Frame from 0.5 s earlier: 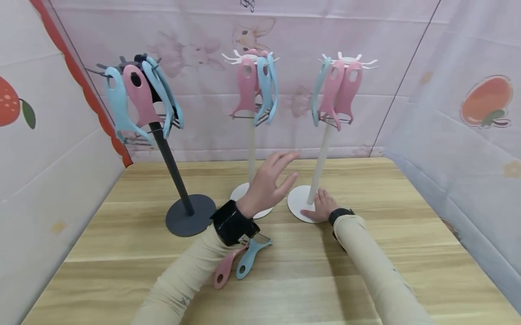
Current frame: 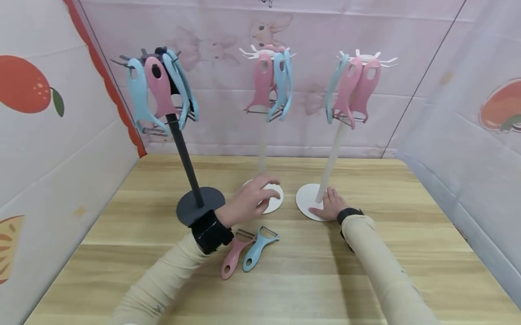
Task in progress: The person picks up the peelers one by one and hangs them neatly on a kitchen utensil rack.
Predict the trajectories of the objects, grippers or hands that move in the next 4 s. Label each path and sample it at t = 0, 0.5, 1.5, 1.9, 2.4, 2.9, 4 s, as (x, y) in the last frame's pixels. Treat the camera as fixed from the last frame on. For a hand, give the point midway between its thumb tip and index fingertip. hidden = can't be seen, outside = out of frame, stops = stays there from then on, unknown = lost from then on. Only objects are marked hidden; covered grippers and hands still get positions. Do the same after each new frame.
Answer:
pink peeler: (235, 253) (235, 253) (256, 233) (289, 166) (311, 109) (323, 79) (329, 93)
left hand: (271, 197) (242, 245) (251, 228) (287, 172) (310, 117) (319, 84) (317, 115)

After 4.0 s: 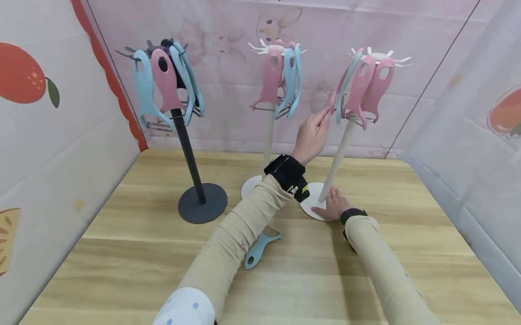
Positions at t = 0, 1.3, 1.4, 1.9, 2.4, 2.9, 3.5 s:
light blue peeler: (260, 248) (260, 248) (260, 248) (264, 258) (298, 262) (338, 190) (415, 90)
left hand: (324, 114) (315, 199) (315, 201) (313, 203) stops
right hand: (316, 199) (267, 248) (260, 249) (260, 256) (298, 258) (336, 190) (408, 79)

